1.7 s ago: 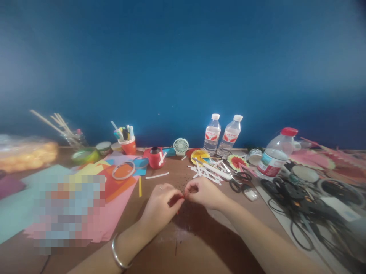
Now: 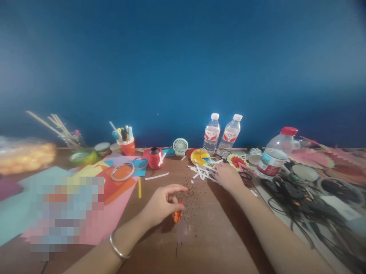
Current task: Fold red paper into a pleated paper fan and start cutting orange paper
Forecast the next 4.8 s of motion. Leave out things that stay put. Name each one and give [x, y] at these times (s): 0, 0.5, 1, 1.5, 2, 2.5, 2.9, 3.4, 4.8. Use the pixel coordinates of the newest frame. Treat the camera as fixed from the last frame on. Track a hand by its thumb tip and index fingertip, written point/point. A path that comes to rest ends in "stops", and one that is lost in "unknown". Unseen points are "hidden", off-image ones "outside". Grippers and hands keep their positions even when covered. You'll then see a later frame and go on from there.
red pleated paper: [177, 215] [173, 205] [174, 205] [172, 200] [172, 201] [173, 201] [173, 202] [173, 202] [167, 195]
white utility knife: hidden hidden [222, 157] [199, 178] hidden hidden hidden hidden [184, 191]
left hand: [182, 208]/[187, 192] [176, 196]/[177, 182] [177, 197]/[178, 183] [174, 192]/[173, 179] [176, 192]/[174, 179] [175, 193]/[174, 180] [175, 193]/[174, 180] [175, 193]/[175, 180] [170, 186]/[167, 190]
right hand: [216, 172]/[215, 171] [212, 171]/[216, 173] [222, 156]/[218, 161] [210, 180]/[200, 174] [207, 187]/[192, 183] [205, 189]/[190, 184] [205, 190]/[190, 184] [205, 191]/[190, 185] [202, 200]/[186, 191]

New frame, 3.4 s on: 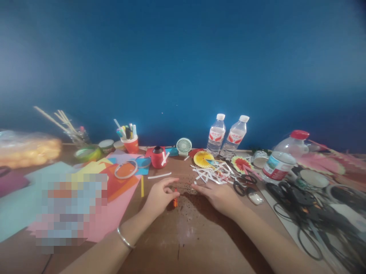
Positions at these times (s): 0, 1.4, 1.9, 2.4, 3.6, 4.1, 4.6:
red pleated paper: [176, 202] [170, 195] [174, 196] [174, 201] [183, 194] [186, 193] [182, 195]
white utility knife: hidden [187, 191] [189, 191] hidden [223, 182] stops
left hand: [178, 193]/[178, 180] [173, 186]/[170, 190] [175, 187]/[171, 187] [178, 190]/[173, 168] [177, 186]/[175, 181] [173, 184]/[173, 178] [180, 189]/[181, 189]
right hand: [209, 192]/[193, 185] [205, 202]/[189, 191] [206, 200]/[191, 188] [205, 196]/[193, 185] [181, 195]/[181, 197] [185, 193]/[184, 194] [184, 193]/[183, 195]

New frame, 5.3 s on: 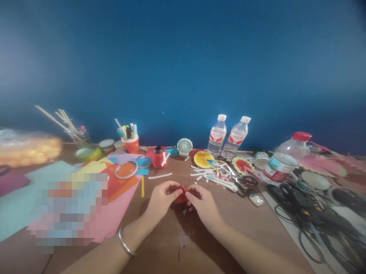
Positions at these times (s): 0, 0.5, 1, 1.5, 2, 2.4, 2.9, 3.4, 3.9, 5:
red pleated paper: [182, 196] [181, 195] [188, 192] [185, 187] [184, 190] [185, 186] [184, 186] [185, 187] [185, 190] [185, 195]
left hand: [181, 191]/[181, 188] [181, 189]/[179, 183] [182, 191]/[179, 190] [184, 193]/[184, 187] [185, 197]/[183, 197] [182, 191]/[180, 189] [182, 193]/[180, 193] [183, 193]/[183, 192] [182, 194]/[186, 189] [181, 196]/[183, 197]
right hand: [186, 194]/[185, 194] [179, 203]/[181, 197] [187, 197]/[185, 185] [187, 192]/[188, 190] [188, 191]/[188, 191] [187, 195]/[191, 181] [190, 191]/[191, 187] [189, 192]/[190, 189] [187, 196]/[188, 188] [189, 194]/[188, 199]

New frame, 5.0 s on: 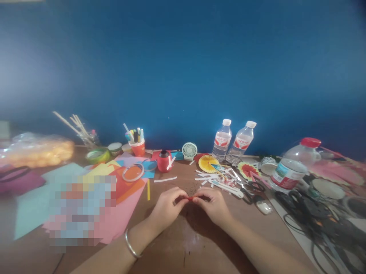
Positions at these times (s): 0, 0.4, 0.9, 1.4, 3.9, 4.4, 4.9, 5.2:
white tape roll: [133, 172] [133, 172] [133, 172] [133, 172] [133, 172] [135, 170] [138, 168] [153, 161]
right hand: [194, 198]/[193, 203] [191, 209]/[190, 198] [194, 203]/[193, 194] [191, 207]/[190, 202] [197, 199]/[194, 200] [195, 200]/[192, 195] [194, 202]/[192, 200] [197, 198]/[193, 194]

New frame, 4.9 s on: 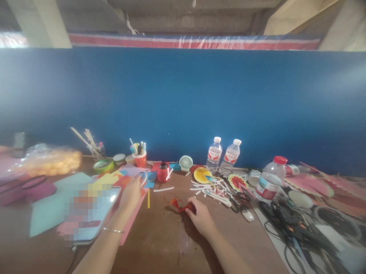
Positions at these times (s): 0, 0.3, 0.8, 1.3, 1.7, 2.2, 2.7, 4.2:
red pleated paper: [181, 206] [186, 200] hidden hidden hidden [190, 209] stops
white tape roll: [141, 178] [155, 172] [182, 191] [183, 197] [181, 196] [179, 207] [177, 200] [165, 188]
left hand: [141, 185]/[144, 180] [154, 182]/[154, 176] [185, 206]/[188, 199] [185, 209]/[190, 201] [184, 207]/[186, 196] [174, 199]/[178, 199] [175, 204]/[177, 205] [164, 191]/[164, 193]
right hand: [190, 210]/[188, 208] [192, 207]/[189, 202] [192, 205]/[188, 199] [191, 207]/[190, 209] [190, 204]/[185, 198] [216, 183]/[213, 179] [220, 193]/[220, 185] [212, 176]/[210, 177]

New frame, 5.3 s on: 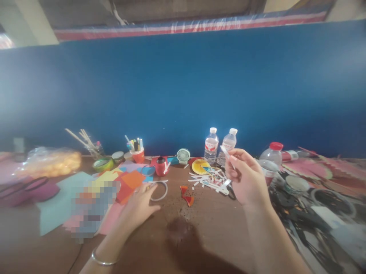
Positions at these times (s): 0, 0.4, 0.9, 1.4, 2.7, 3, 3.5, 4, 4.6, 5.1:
red pleated paper: [187, 196] [188, 195] [184, 177] [176, 174] [176, 174] [175, 174] [184, 172] [187, 182] stops
strip of white double-sided tape: [228, 164] [212, 177] [194, 201] [189, 204] [205, 152] [198, 167] [181, 202] [187, 197] [190, 198] [191, 197]
left hand: [159, 200]/[159, 188] [185, 192]/[186, 189] [185, 175]/[186, 166] [181, 168]/[183, 161] [174, 165]/[175, 162] [173, 165]/[174, 163] [184, 172]/[183, 169] [188, 175]/[185, 170] stops
right hand: [230, 158]/[231, 156] [213, 163]/[214, 163] [196, 168]/[202, 176] [196, 169]/[198, 175] [206, 164]/[208, 168] [213, 172]/[214, 172] [186, 180]/[188, 186] [190, 175]/[192, 183] stops

